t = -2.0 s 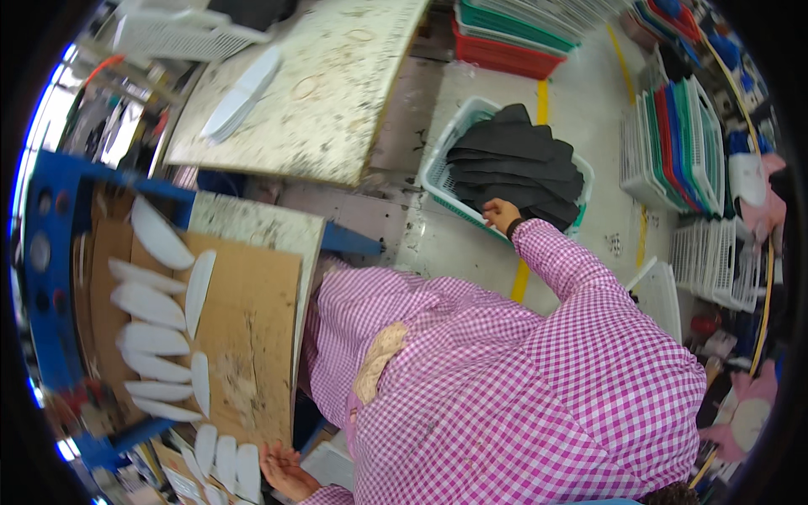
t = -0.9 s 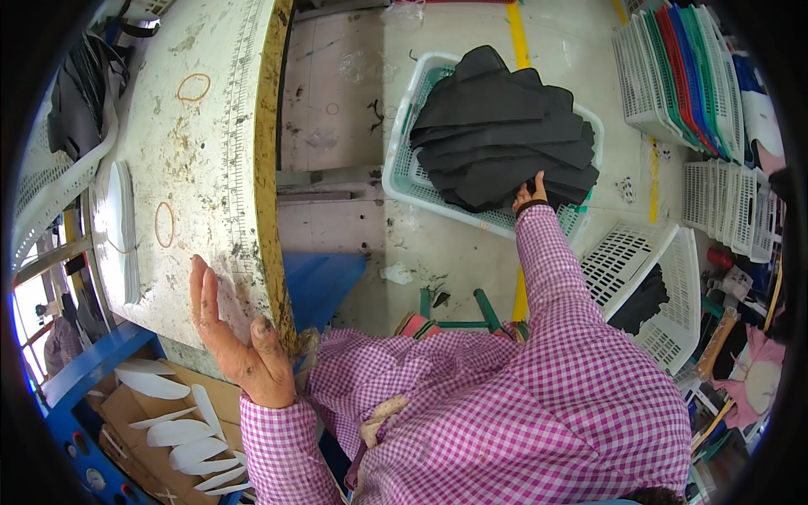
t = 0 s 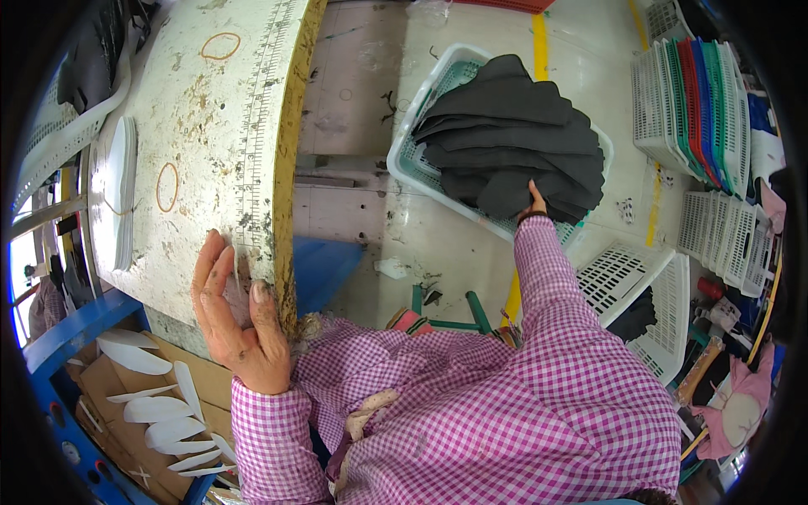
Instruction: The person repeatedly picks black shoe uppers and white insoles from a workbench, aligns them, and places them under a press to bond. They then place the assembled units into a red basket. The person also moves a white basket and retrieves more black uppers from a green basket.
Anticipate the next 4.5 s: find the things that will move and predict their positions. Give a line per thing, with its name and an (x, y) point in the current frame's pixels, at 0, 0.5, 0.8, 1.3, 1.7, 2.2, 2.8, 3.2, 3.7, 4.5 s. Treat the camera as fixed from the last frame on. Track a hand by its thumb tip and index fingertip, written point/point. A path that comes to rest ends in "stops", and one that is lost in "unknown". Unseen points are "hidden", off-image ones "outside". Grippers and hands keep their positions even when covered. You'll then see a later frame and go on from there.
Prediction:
stack of black shoe uppers: (511, 145) (501, 159) (502, 163) (528, 183) (533, 191) (585, 337) outside (294, 444) (311, 418) (307, 441)
black shoe upper with white collar: hidden hidden hidden hidden hidden hidden (334, 498) (323, 456) (340, 441) (275, 464)
left hand: (251, 282)/(226, 250) (254, 277)/(227, 247) (253, 277)/(227, 249) (239, 263)/(215, 238) (464, 323)/(466, 267) outside/(286, 421) (289, 477)/(283, 452) (284, 440)/(280, 423) (355, 476)/(353, 465) (312, 493)/(289, 484)
right hand: (530, 181)/(524, 182) (519, 179)/(503, 186) (510, 190)/(503, 193) (540, 219)/(533, 216) (561, 245)/(554, 229) (581, 453)/(616, 366) outside (376, 476)/(311, 485) (320, 455)/(282, 469) (237, 444)/(218, 434)

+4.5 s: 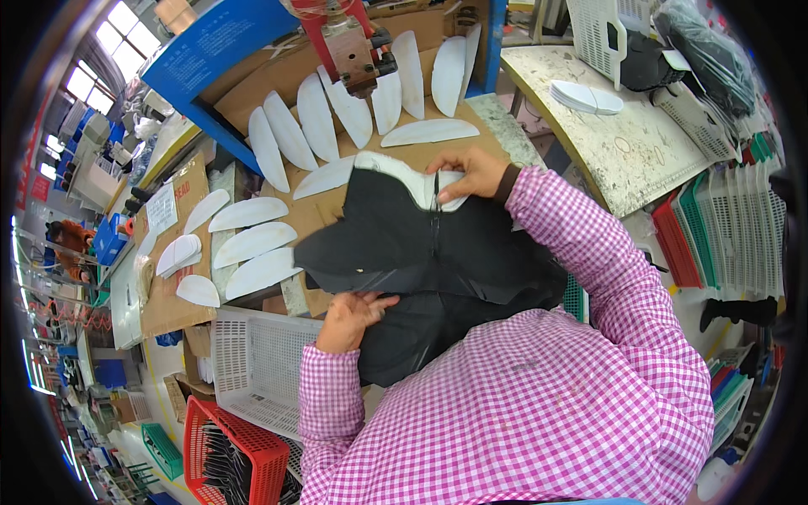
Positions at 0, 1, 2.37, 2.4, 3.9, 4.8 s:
black shoe upper with white collar: (432, 246) (384, 150) (383, 139) (374, 139) (369, 154) (434, 226)
left hand: (380, 305)/(377, 272) (319, 208)/(327, 195) (297, 185)/(294, 174) (285, 189)/(282, 178) (265, 213)/(254, 194) (320, 264)/(318, 250)
right hand: (441, 199)/(429, 175) (496, 113)/(473, 121) (505, 108)/(500, 107) (489, 108)/(484, 108) (486, 116)/(478, 108) (536, 165)/(528, 162)

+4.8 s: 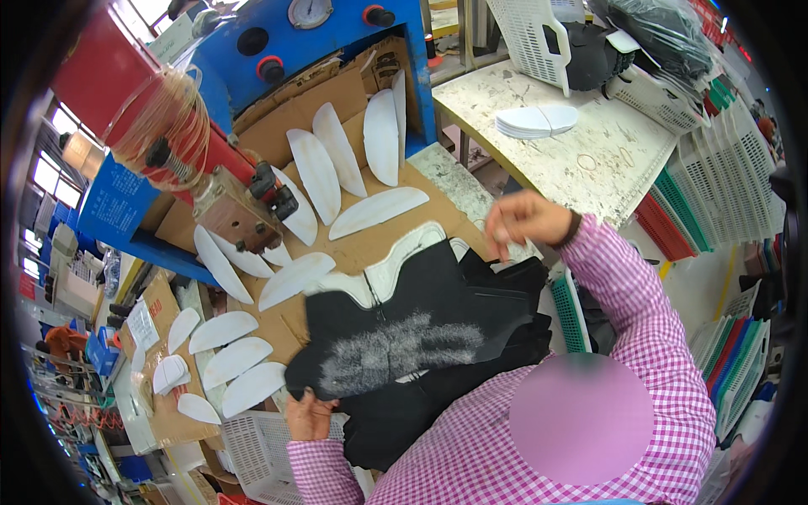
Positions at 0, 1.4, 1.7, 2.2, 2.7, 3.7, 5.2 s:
black shoe upper with white collar: (404, 328) (395, 345) stops
white half-moon insole piece: (381, 136) (382, 129) (369, 137) (403, 72) (431, 122) (350, 375) (424, 299)
left hand: (304, 384)/(298, 367) (263, 404)/(261, 391) (253, 382)/(251, 366) (305, 292)/(307, 269) (324, 268)/(338, 251) (334, 367)/(344, 303) (360, 393)/(363, 383)
right hand: (499, 236)/(490, 233) (375, 149)/(371, 149) (384, 141)/(377, 139) (427, 76)/(426, 69) (478, 139)/(467, 122) (436, 342)/(428, 331) (463, 277)/(461, 269)

